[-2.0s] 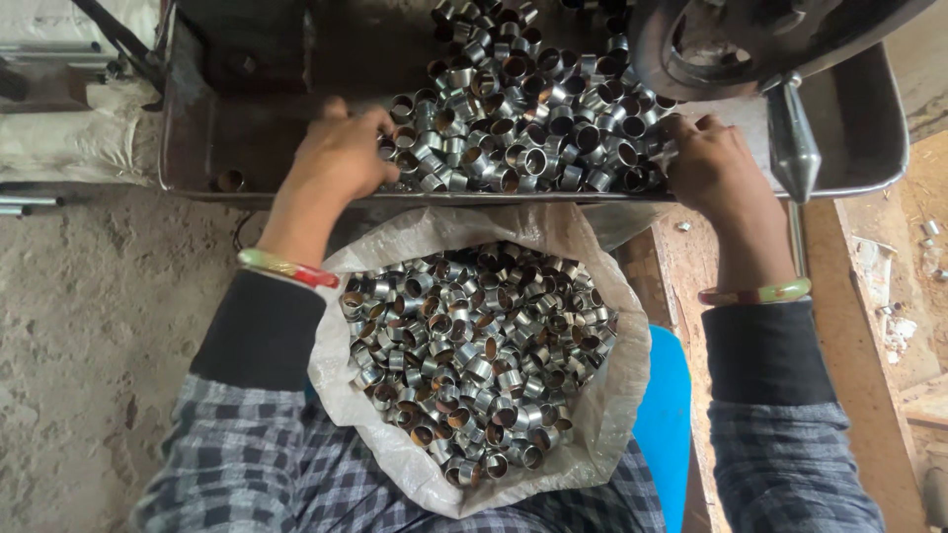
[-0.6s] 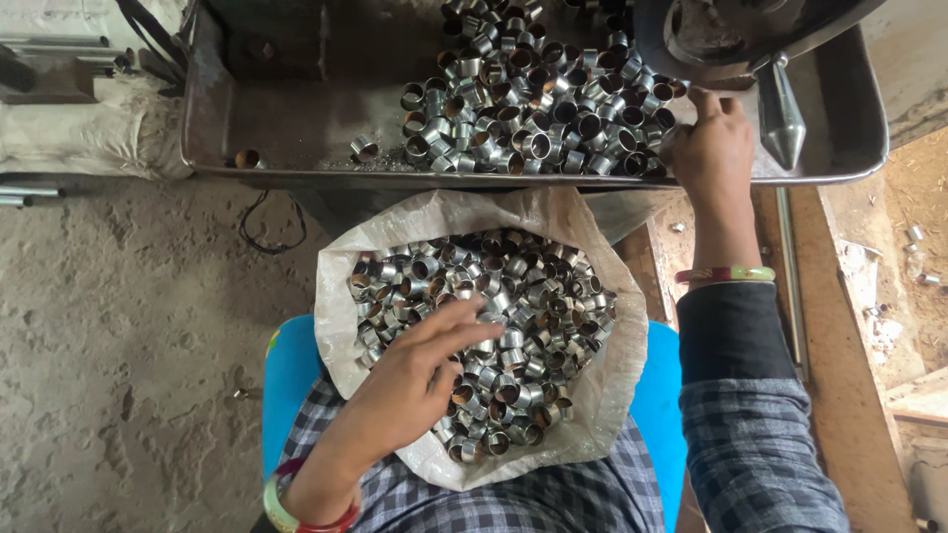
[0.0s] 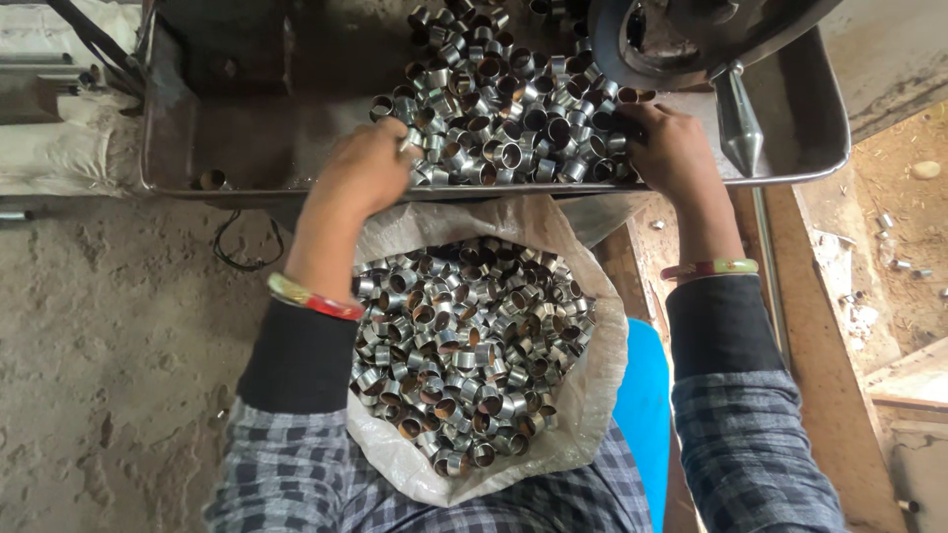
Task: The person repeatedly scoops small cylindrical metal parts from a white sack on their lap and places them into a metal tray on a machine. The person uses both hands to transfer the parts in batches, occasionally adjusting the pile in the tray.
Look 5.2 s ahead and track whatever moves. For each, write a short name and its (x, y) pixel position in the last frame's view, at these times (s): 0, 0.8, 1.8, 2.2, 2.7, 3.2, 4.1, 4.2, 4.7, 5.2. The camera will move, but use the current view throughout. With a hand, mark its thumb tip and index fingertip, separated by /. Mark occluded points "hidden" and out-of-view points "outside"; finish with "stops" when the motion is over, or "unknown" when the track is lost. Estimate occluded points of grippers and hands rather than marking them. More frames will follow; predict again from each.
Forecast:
handful of steel rings: (409, 142) (352, 114) (397, 122) (462, 307) hidden hidden hidden hidden hidden hidden
handful of steel rings: (628, 130) (640, 130) (765, 102) (672, 198) (555, 288) (485, 287) hidden hidden hidden hidden
short steel ring: hidden hidden (830, 105) (750, 205) (631, 281) (564, 335) (660, 279) (670, 222) (597, 166) hidden
handful of steel rings: hidden hidden hidden hidden hidden hidden hidden hidden (406, 122) (335, 141)
left hand: (410, 158)/(397, 128) (378, 140)/(349, 88) (384, 146)/(383, 80) (468, 319)/(478, 271) (374, 225)/(365, 197) (348, 207)/(338, 182) (422, 266)/(405, 228) (346, 173)/(315, 145) (433, 136)/(388, 84) (342, 134)/(341, 109)
right hand: (631, 141)/(618, 103) (619, 134)/(644, 91) (842, 105)/(794, 77) (751, 206)/(720, 166) (642, 282)/(556, 254) (566, 336)/(522, 293) (652, 275)/(669, 240) (663, 226)/(707, 176) (599, 168)/(610, 114) (628, 148)/(622, 120)

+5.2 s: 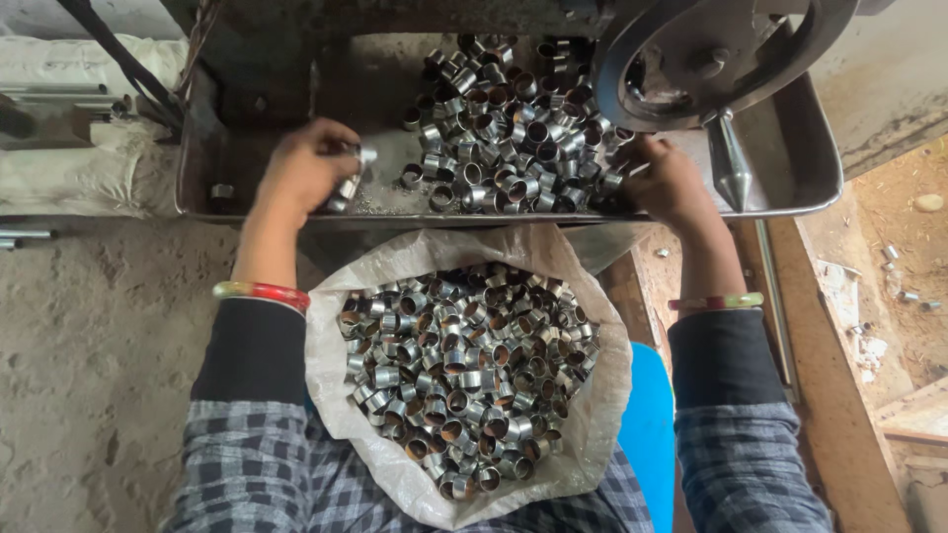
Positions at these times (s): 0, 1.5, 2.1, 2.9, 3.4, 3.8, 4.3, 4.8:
short steel ring: hidden (487, 369) (569, 375) (518, 446) hidden hidden hidden hidden
handful of steel rings: (351, 172) (436, 353) hidden hidden hidden hidden hidden hidden
handful of steel rings: hidden hidden hidden hidden hidden hidden (358, 188) (392, 192)
left hand: (359, 165)/(358, 143) (436, 333)/(465, 330) (489, 426)/(489, 371) (485, 404)/(482, 382) (523, 438)/(535, 410) (226, 185)/(235, 170) (388, 193)/(345, 173) (396, 216)/(385, 180)
right hand: (628, 181)/(622, 155) (485, 371)/(460, 336) (569, 372)/(553, 338) (510, 444)/(494, 421) (520, 423)/(502, 376) (636, 155)/(661, 117) (541, 213)/(576, 148) (591, 174)/(600, 159)

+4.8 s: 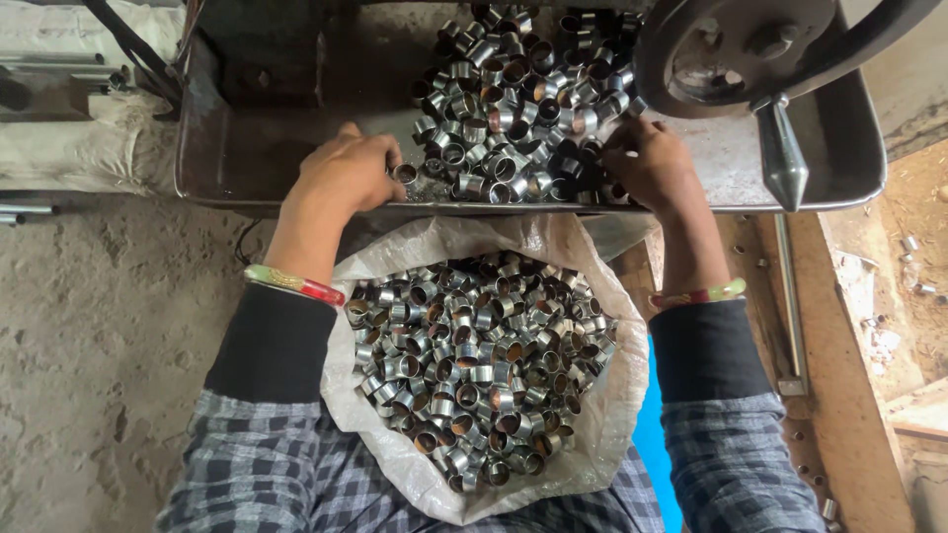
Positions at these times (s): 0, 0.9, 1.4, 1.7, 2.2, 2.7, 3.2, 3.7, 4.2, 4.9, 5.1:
handful of steel rings: (400, 173) (393, 193) (471, 341) hidden hidden hidden hidden hidden hidden hidden hidden
handful of steel rings: (616, 157) (633, 172) (586, 255) hidden hidden hidden hidden hidden hidden hidden hidden
handful of steel rings: hidden hidden hidden hidden (478, 85) (412, 102) (477, 265) hidden hidden hidden hidden
handful of steel rings: hidden hidden hidden hidden hidden hidden hidden hidden (434, 145) (378, 123) (416, 195)
handful of steel rings: hidden hidden hidden hidden hidden hidden hidden hidden (574, 146) (646, 156) (656, 174)
left hand: (404, 199)/(393, 161) (371, 193)/(389, 152) (487, 348)/(494, 302) (482, 302)/(493, 284) (500, 113)/(470, 50) (422, 88)/(427, 67) (460, 227)/(490, 215) (485, 344)/(488, 306) (459, 188)/(425, 102) (364, 121)/(369, 104) (398, 185)/(414, 179)
right hand: (609, 156)/(619, 140) (652, 154)/(629, 148) (587, 255)/(567, 229) (611, 170)/(639, 133) (581, 164)/(608, 154) (610, 140)/(621, 144) (640, 151)/(613, 142) (591, 201)/(582, 170) (533, 200)/(566, 126) (660, 141)/(656, 125) (667, 161)/(652, 145)

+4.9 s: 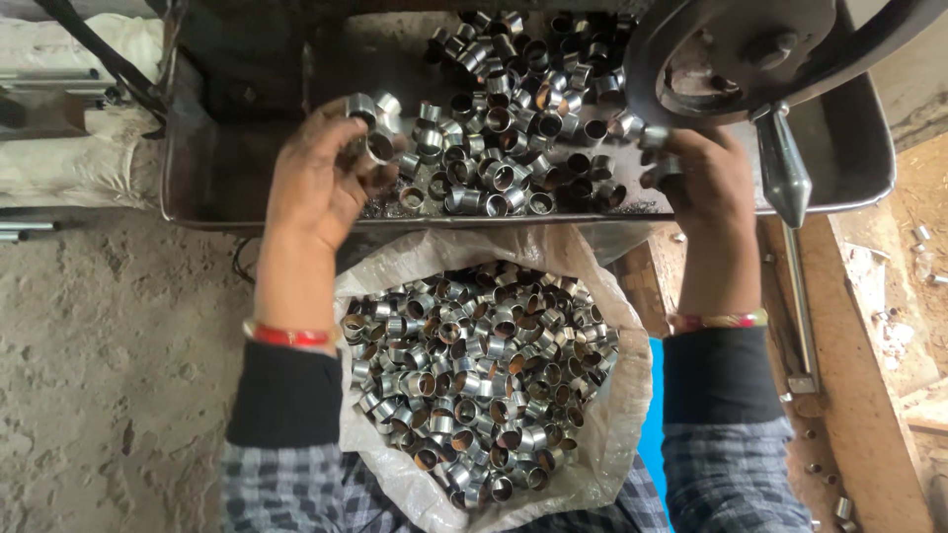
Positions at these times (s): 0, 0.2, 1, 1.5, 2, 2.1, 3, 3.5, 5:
handful of steel rings: (373, 127) (413, 201) hidden hidden hidden hidden hidden hidden hidden
handful of steel rings: (652, 151) (663, 171) (591, 309) (562, 392) (571, 412) (573, 408) (592, 386) (580, 385) (597, 301)
handful of steel rings: hidden hidden hidden (449, 122) (388, 124) (394, 150) (462, 326) hidden hidden
left hand: (358, 126)/(363, 109) (395, 191)/(411, 184) (467, 314)/(465, 291) (435, 152)/(452, 90) (388, 111)/(394, 93) (385, 148)/(390, 125) (444, 342)/(456, 322) (478, 197)/(452, 120) (500, 366)/(506, 334)
right hand: (666, 134)/(661, 118) (674, 157)/(657, 140) (613, 290)/(579, 286) (563, 359)/(552, 377) (571, 361)/(559, 379) (574, 355)/(561, 373) (605, 342)/(576, 356) (591, 343)/(565, 361) (636, 304)/(584, 275)

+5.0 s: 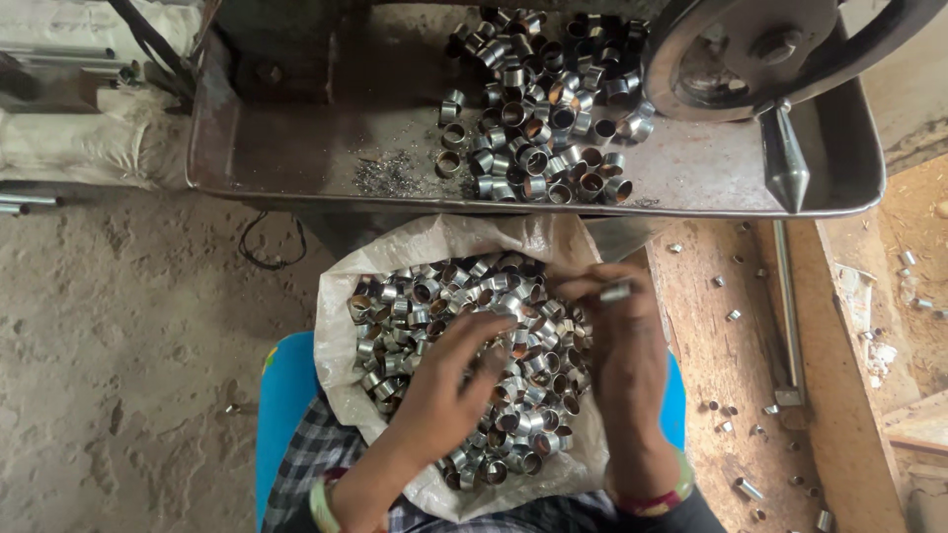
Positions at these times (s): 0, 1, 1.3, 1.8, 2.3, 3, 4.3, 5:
handful of steel rings: hidden (482, 146) (443, 119) (463, 252) (461, 336) hidden hidden hidden
handful of steel rings: hidden (636, 165) (718, 159) (687, 238) (578, 315) (562, 337) hidden hidden
handful of steel rings: hidden hidden hidden hidden hidden hidden (503, 130) (487, 196)
left hand: (505, 356)/(511, 327) (484, 181)/(483, 134) (451, 122)/(447, 83) (456, 237)/(483, 203) (463, 340)/(461, 307) (451, 339)/(466, 336) (501, 174)/(502, 119) (476, 190)/(497, 155)
right hand: (643, 296)/(592, 270) (619, 166)/(634, 139) (758, 127)/(744, 128) (745, 209)/(699, 201) (612, 284)/(588, 284) (580, 305)/(560, 315) (647, 137)/(629, 114) (651, 224)/(618, 215)

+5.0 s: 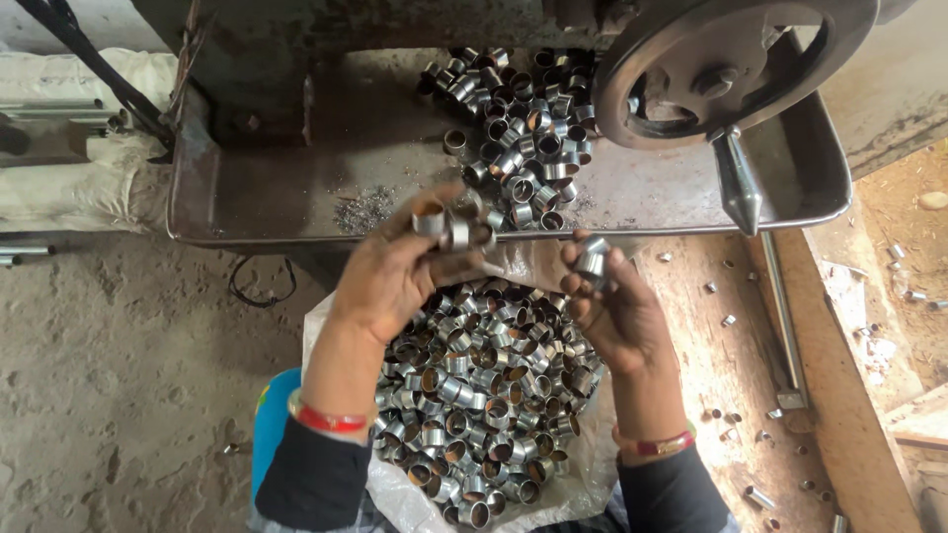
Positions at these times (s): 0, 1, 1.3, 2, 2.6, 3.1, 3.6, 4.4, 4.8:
handful of steel rings: (590, 262) outside hidden hidden hidden hidden hidden hidden hidden
handful of steel rings: hidden hidden hidden hidden hidden hidden (489, 152) (442, 285) (447, 357)
handful of steel rings: hidden hidden hidden hidden hidden hidden hidden (653, 219) (578, 341)
left hand: (440, 225)/(458, 190) (516, 371)/(510, 334) (463, 319)/(467, 302) (460, 318)/(460, 305) (485, 258)/(476, 248) (520, 99)/(469, 67) (502, 167)/(496, 145) (398, 235)/(451, 226) (414, 308)/(458, 303)
right hand: (612, 247)/(582, 239) outside outside unknown

